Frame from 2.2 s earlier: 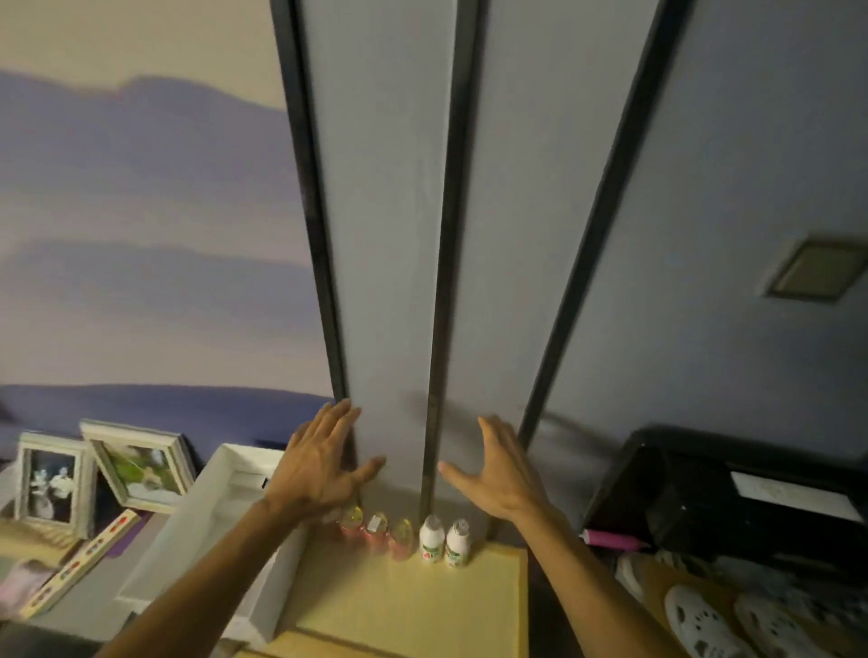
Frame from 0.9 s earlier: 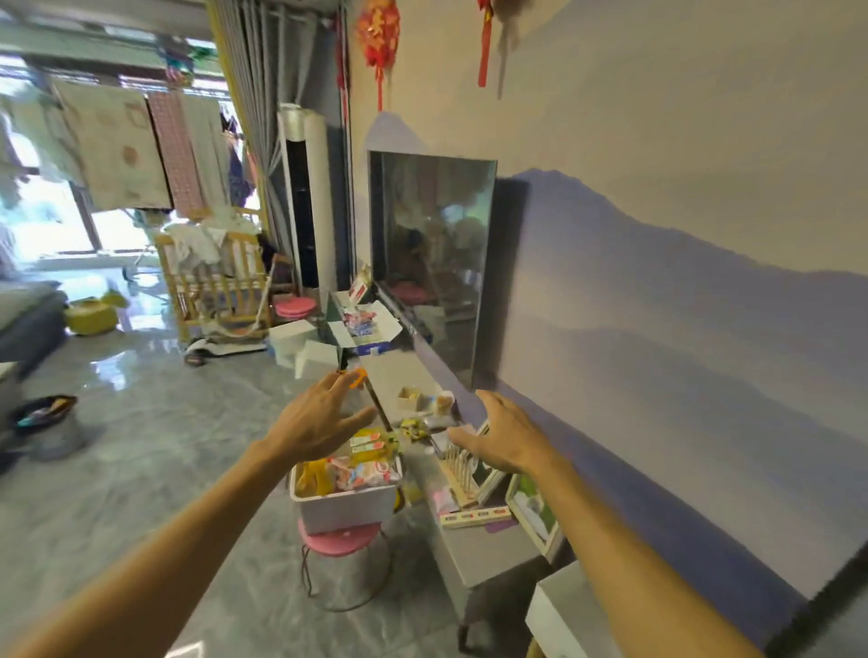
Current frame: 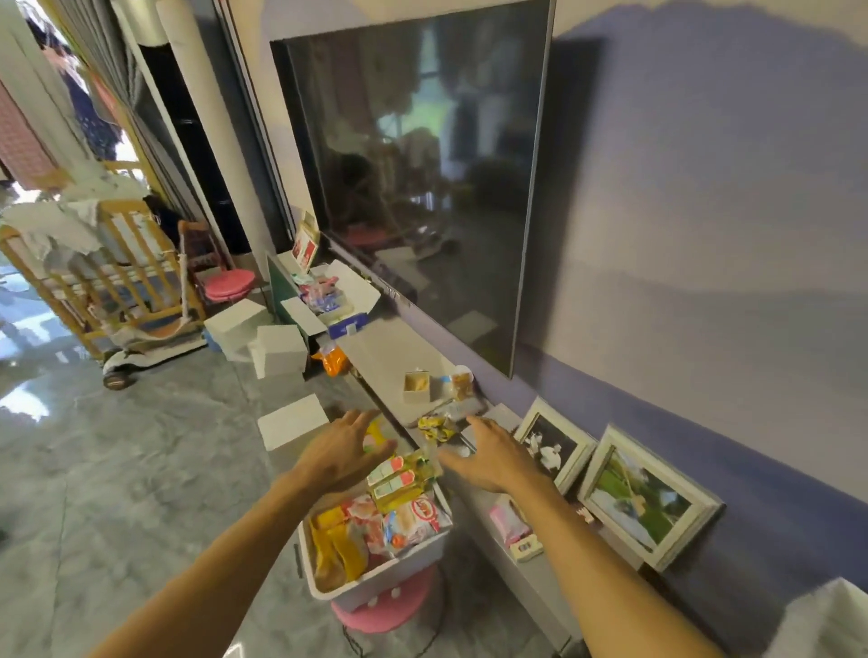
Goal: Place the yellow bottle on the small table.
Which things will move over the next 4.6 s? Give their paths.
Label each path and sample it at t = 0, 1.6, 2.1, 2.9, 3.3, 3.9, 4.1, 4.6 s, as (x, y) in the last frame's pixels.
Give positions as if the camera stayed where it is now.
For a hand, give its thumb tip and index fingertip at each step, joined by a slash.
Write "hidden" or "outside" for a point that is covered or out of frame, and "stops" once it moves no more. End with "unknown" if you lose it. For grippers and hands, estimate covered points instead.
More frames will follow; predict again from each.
yellow drink bottle with white cap: (392, 468) (401, 467) (396, 472) (393, 358) (400, 308) outside outside outside
yellow drink bottle with white cap: (403, 482) (411, 485) (413, 453) (415, 380) (424, 339) outside hidden hidden
left hand: (402, 438)/(381, 411) (396, 482)/(391, 473) (391, 488)/(394, 462) (394, 376)/(409, 346) (393, 335)/(426, 292) outside outside unknown
right hand: (434, 451)/(464, 418) (384, 487)/(421, 499) unknown

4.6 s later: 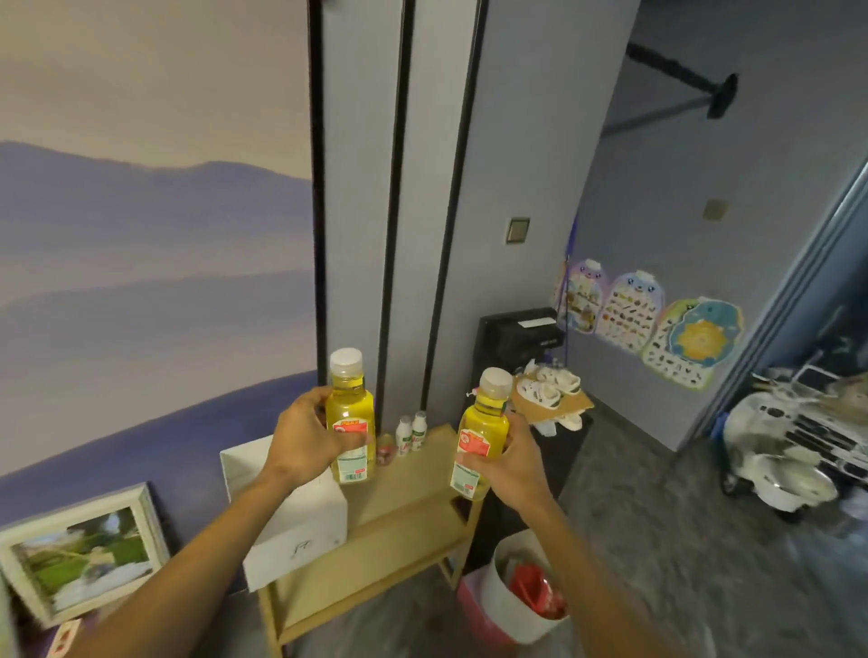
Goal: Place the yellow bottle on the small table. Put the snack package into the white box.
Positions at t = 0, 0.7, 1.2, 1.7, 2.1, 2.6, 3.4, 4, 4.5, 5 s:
yellow drink bottle with white cap: (350, 419) (447, 418) (440, 437) (437, 429) stops
yellow drink bottle with white cap: (481, 434) (482, 407) (459, 434) (455, 428) (452, 426) (454, 420) stops
left hand: (367, 437)/(346, 395) (463, 430)/(437, 409) (450, 446)/(429, 429) (447, 439)/(425, 430) (445, 438)/(425, 432) (446, 426)/(419, 420) (442, 327)/(393, 305) outside unknown
right hand: (459, 457)/(487, 414) (476, 417)/(479, 399) (452, 443)/(455, 428) (449, 437)/(454, 421) (449, 438)/(453, 419) (464, 426)/(470, 404) (485, 328)/(492, 294) (242, 484)/(252, 376) outside outside

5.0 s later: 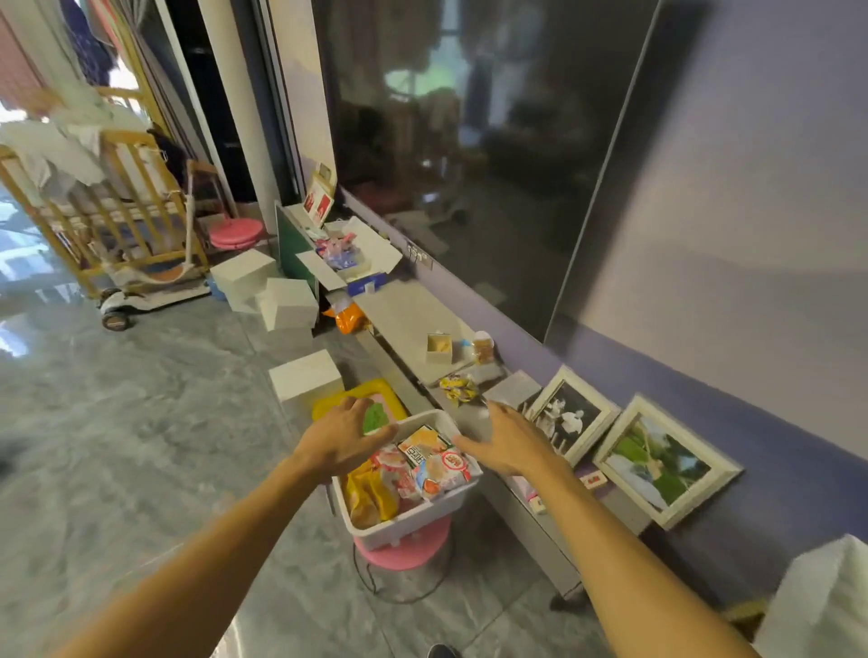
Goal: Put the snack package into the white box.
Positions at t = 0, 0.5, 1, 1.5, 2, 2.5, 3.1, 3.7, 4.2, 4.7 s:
yellow and clear snack pouch: (373, 491) (373, 491) (381, 504) (381, 432) (398, 325) (561, 306) outside outside outside outside
white, blue and red snack bag: (442, 469) (442, 469) (436, 480) (432, 419) (473, 308) (673, 346) outside outside outside outside
left hand: (403, 423)/(375, 402) (414, 462)/(389, 441) (398, 506)/(394, 466) (392, 435)/(384, 407) (414, 328)/(402, 298) (583, 316)/(580, 268) outside outside outside outside
right hand: (449, 436)/(489, 400) (429, 470)/(448, 440) (450, 492)/(439, 465) (450, 430)/(446, 406) (479, 330)/(491, 321) (670, 360)/(689, 361) outside outside outside outside

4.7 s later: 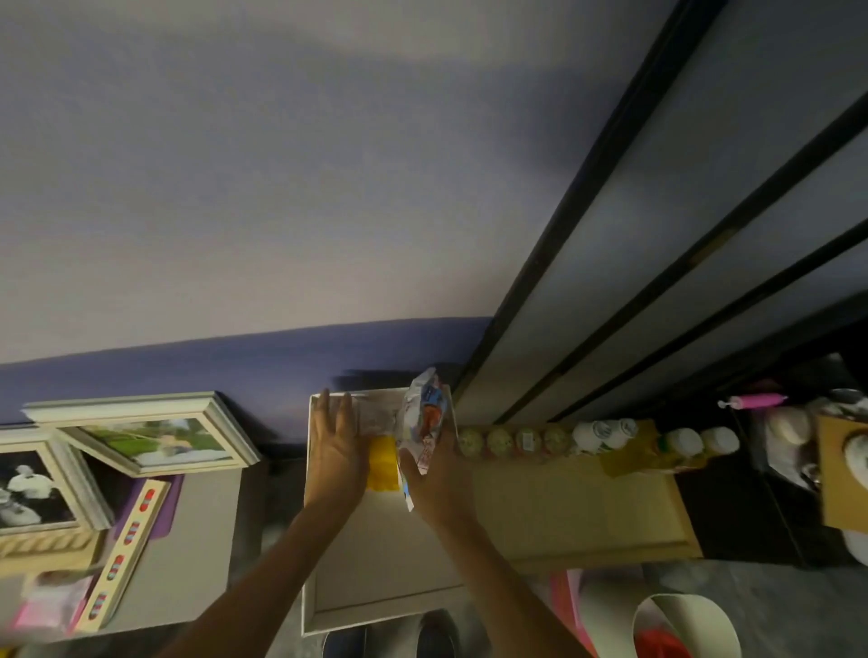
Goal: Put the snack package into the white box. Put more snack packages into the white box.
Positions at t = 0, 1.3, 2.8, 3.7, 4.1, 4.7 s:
yellow and clear snack pouch: (376, 445) (350, 473) stops
white, blue and red snack bag: (422, 423) (406, 437) stops

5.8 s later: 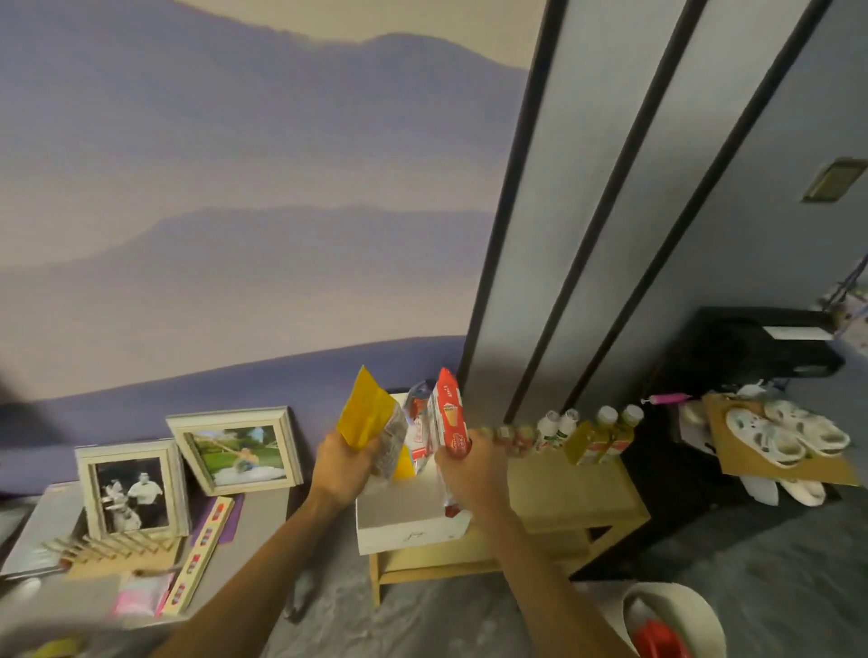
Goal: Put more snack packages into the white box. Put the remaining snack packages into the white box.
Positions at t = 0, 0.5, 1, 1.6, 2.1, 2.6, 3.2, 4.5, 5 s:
yellow and clear snack pouch: (373, 419) (392, 446) (396, 461) (390, 468) stops
red and white wafer pack: (449, 414) (437, 436) (434, 452) (439, 427) stops
left hand: (380, 435)/(375, 432) (401, 458)/(392, 451) (405, 457)/(395, 463) (354, 381)/(312, 345) (94, 521)/outside unknown
right hand: (431, 438)/(454, 433) (417, 451)/(438, 447) (415, 461)/(432, 472) (415, 372)/(452, 328) (229, 438)/(268, 330) outside outside outside outside

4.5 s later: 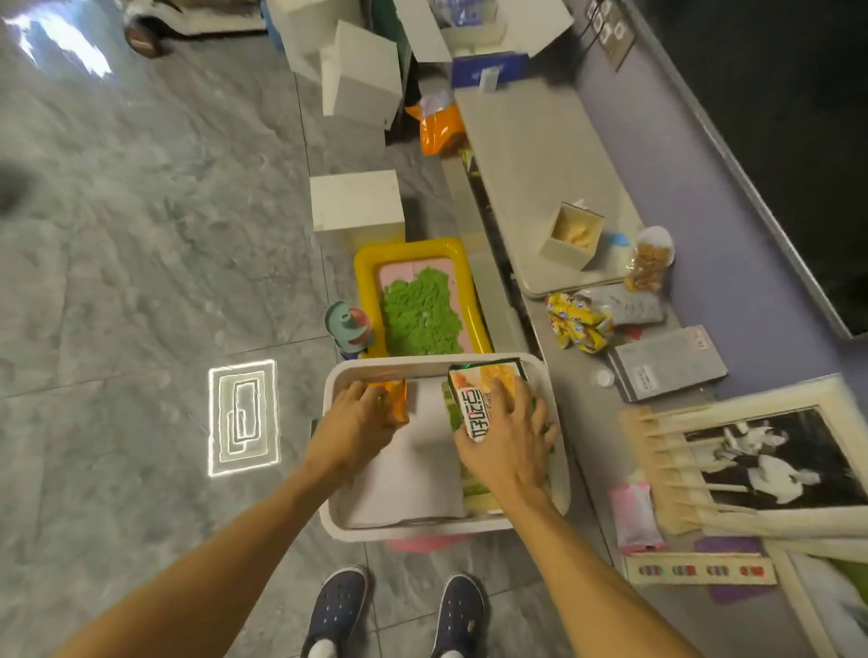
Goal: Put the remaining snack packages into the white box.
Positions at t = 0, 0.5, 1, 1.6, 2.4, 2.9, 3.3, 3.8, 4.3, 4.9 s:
small orange snack packet: (389, 403) (428, 156) hidden hidden outside outside outside outside hidden hidden
green and orange cracker pack: (487, 397) (759, 157) hidden hidden hidden outside outside outside hidden hidden
left hand: (394, 426)/(384, 401) (464, 231)/(427, 146) unknown
right hand: (457, 432)/(497, 384) (644, 234)/(749, 118) unknown

